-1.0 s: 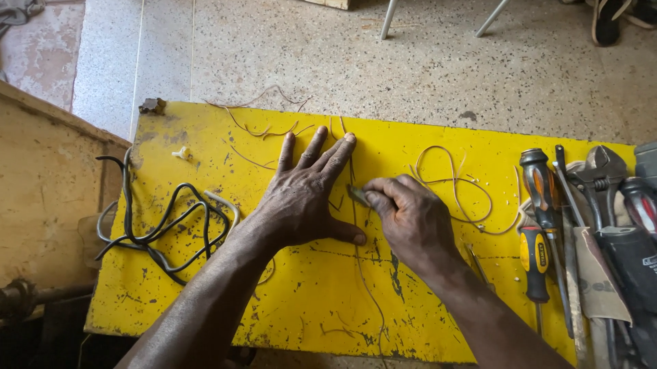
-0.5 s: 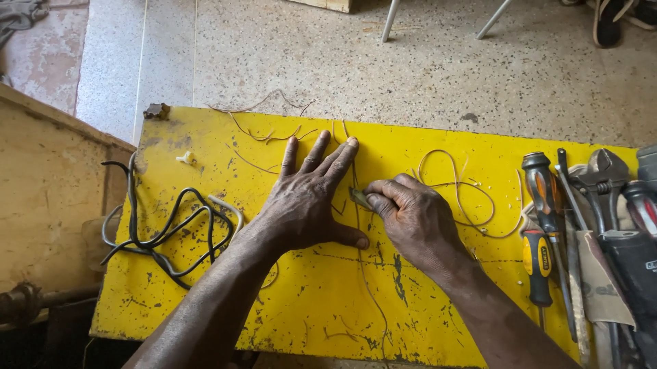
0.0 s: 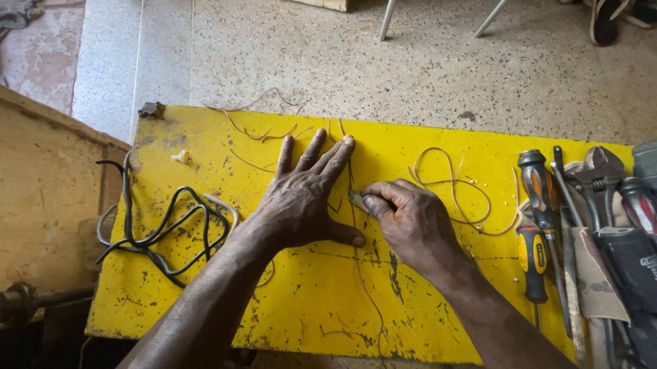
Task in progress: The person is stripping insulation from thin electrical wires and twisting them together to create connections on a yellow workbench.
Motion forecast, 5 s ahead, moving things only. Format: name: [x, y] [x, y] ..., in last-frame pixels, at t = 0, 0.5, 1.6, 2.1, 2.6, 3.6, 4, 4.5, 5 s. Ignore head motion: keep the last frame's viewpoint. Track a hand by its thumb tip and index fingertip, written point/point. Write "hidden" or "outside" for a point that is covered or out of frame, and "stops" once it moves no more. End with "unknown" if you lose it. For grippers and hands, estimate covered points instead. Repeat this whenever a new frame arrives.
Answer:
small metal blade: [358, 200] [354, 197] [355, 205] [356, 175] [358, 182] [359, 208] [359, 205] [361, 209] [365, 216]
long thin brown wire: [355, 240] [354, 239] [355, 243] [360, 227] [360, 232] [362, 234] [358, 238] stops
left hand: [368, 249]/[350, 139] [367, 250]/[351, 140] [368, 253]/[352, 141] [367, 218]/[357, 136] [372, 233]/[355, 138] [371, 233]/[357, 143] [372, 258]/[363, 158] stops
right hand: [365, 195]/[363, 191] [364, 199]/[361, 192] [367, 206]/[362, 200] [366, 171]/[364, 167] [367, 180]/[365, 176] [367, 207]/[364, 202] [368, 204]/[366, 203] [373, 209]/[368, 205] [373, 213]/[368, 212]

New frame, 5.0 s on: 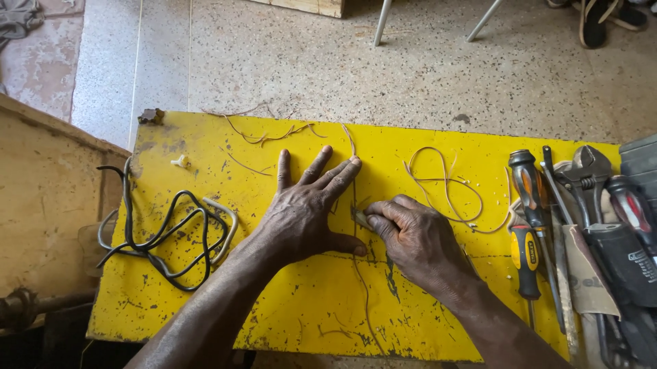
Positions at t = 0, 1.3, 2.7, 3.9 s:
small metal blade: [360, 217] [357, 210] [359, 181] [360, 179]
left hand: [369, 258]/[358, 161] [369, 254]/[359, 157] [366, 248]/[357, 146] [368, 246]/[361, 149]
right hand: [368, 215]/[364, 214] [368, 203]/[364, 204] [369, 178]/[366, 175] [371, 181]/[366, 177]

